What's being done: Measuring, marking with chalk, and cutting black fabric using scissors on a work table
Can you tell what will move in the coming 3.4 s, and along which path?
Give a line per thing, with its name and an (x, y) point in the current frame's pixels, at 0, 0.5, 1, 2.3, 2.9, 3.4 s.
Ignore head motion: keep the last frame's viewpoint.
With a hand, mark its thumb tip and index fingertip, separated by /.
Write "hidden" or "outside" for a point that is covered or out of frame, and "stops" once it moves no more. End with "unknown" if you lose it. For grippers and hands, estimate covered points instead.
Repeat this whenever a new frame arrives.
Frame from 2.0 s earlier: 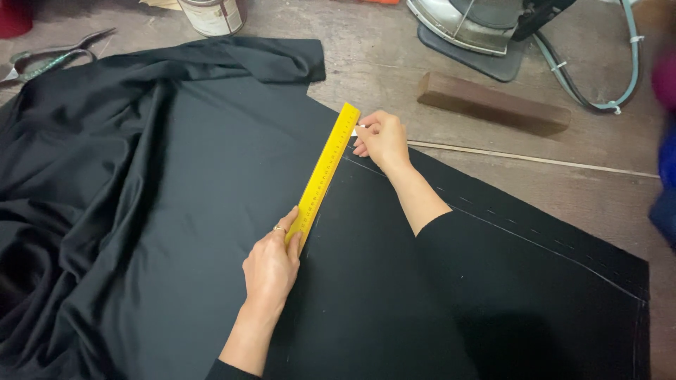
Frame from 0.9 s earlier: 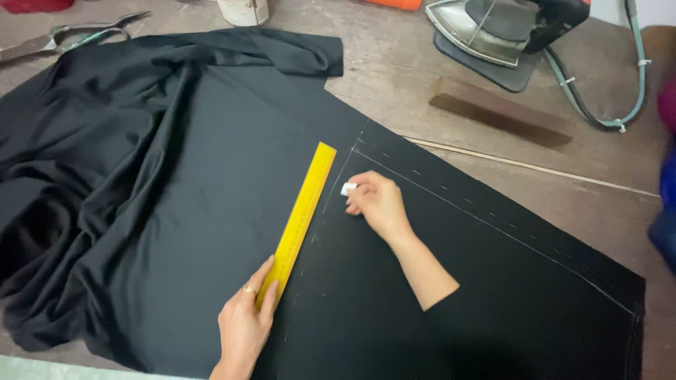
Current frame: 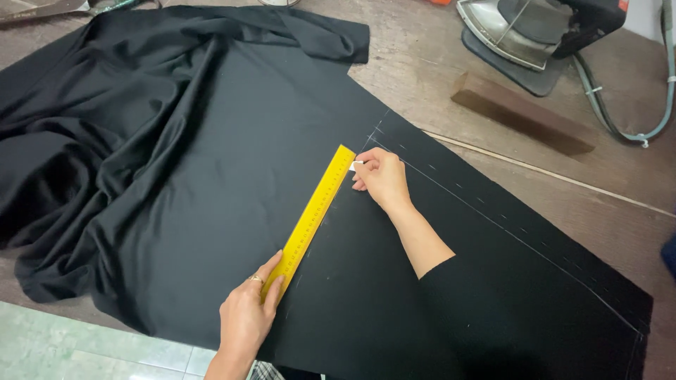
yellow ruler: (306, 225) (311, 221) (289, 235) (293, 267) stops
white tailor's chalk: (356, 166) (332, 205) (298, 296) (310, 263) (294, 304) hidden
left hand: (277, 280)/(279, 254) (279, 281)/(279, 257) (263, 304)/(260, 279) (263, 348)/(261, 319) stops
right hand: (354, 164)/(354, 164) (330, 203)/(332, 202) (309, 297)/(299, 294) (305, 263)/(309, 259) (292, 303)/(296, 305) outside

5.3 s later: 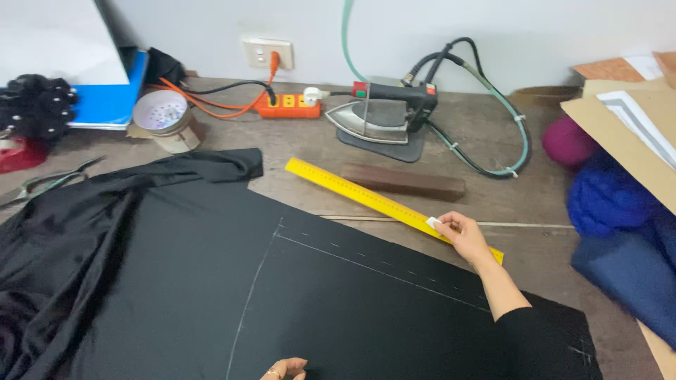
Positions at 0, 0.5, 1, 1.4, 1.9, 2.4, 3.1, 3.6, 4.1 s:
white tailor's chalk: (433, 223) (352, 197) hidden hidden hidden hidden hidden hidden hidden
green-handled tailor's scissors: (37, 186) (37, 186) (37, 186) (42, 194) (41, 193) (119, 346) outside outside outside
right hand: (436, 225)/(436, 227) (355, 199)/(355, 195) (177, 133)/(177, 124) (153, 156)/(155, 152) (230, 292)/(228, 295) outside outside outside outside

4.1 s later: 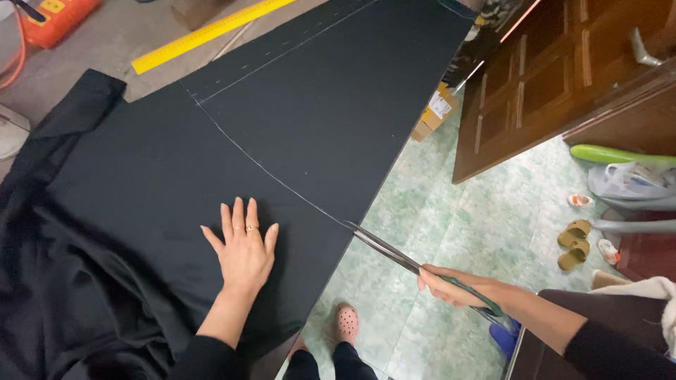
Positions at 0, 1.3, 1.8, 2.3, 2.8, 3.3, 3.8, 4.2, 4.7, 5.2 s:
green-handled tailor's scissors: (427, 273) (398, 258) (398, 258) (382, 248) (380, 246) (372, 238) (364, 236) (359, 234) (355, 231) (348, 222)
right hand: (420, 269)/(425, 293) (403, 269)/(408, 272) (391, 263)/(412, 280) (373, 255)/(394, 271) (368, 250)/(388, 266) (359, 239)/(378, 260) (352, 239)/(374, 257) (347, 233)/(366, 255) (337, 228)/(355, 239) (333, 225)/(352, 231)

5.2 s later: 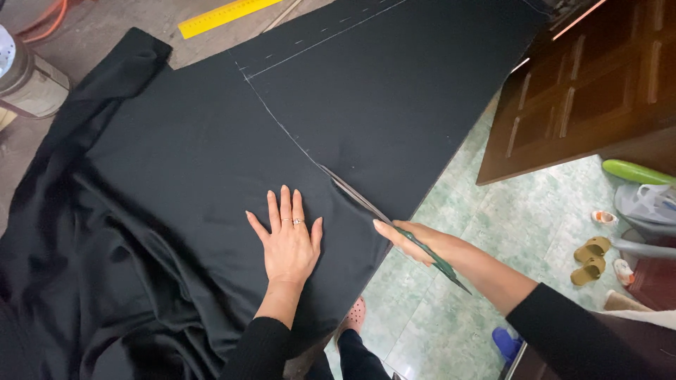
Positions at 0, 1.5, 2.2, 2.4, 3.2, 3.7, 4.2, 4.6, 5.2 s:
green-handled tailor's scissors: (394, 226) (377, 216) (358, 208) (356, 202) (335, 185) (342, 196) (326, 170) (325, 169) (307, 153)
left hand: (320, 220)/(296, 192) (321, 219)/(297, 192) (315, 222)/(292, 196) (312, 218)/(289, 192) (241, 137)/(223, 111) (242, 135)/(223, 109) (243, 131)/(223, 107) (244, 131)/(225, 107) (243, 132)/(219, 108)
right hand: (381, 230)/(393, 234) (355, 210)/(375, 236) (333, 204)/(343, 224) (321, 196)/(336, 220) (322, 179)/(337, 210) (324, 188)/(339, 215) (317, 167)/(326, 195) (312, 170)/(320, 188) (300, 165)/(309, 176)

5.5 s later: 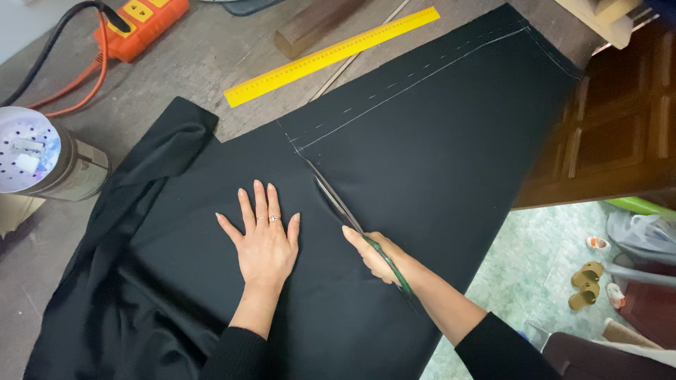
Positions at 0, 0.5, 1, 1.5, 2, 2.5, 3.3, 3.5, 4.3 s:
green-handled tailor's scissors: (364, 236) (356, 227) (348, 217) (343, 212) (337, 201) (331, 194) (511, 194) (622, 170) (674, 120)
left hand: (297, 214)/(270, 186) (296, 217)/(270, 189) (295, 219)/(269, 189) (297, 218)/(271, 189) (299, 218)/(272, 189) (299, 218)/(273, 190) (301, 222)/(276, 192) (303, 218)/(272, 188) (542, 102)/(533, 73)
right hand: (349, 245)/(355, 254) (356, 234)/(352, 246) (339, 214)/(347, 242) (347, 210)/(347, 235) (316, 192)/(330, 223) (310, 183)/(327, 210) (486, 199)/(490, 197) (596, 175)/(606, 188) outside/(673, 140)

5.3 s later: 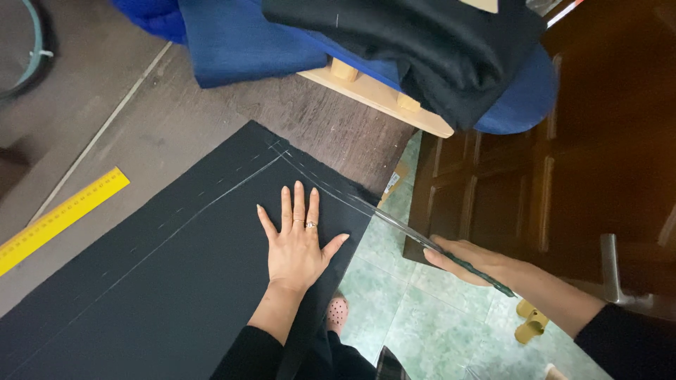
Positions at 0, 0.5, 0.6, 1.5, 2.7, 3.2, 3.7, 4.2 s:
green-handled tailor's scissors: (433, 246) (433, 245) (433, 244) (439, 243) (420, 237) (421, 235) (408, 232) (403, 235)
right hand: (422, 252)/(430, 243) (427, 251)/(434, 260) (427, 250)/(437, 262) (428, 246)/(445, 263) (410, 238)/(429, 259) (410, 238)/(429, 260) (397, 236)/(416, 253) (384, 234)/(395, 252)

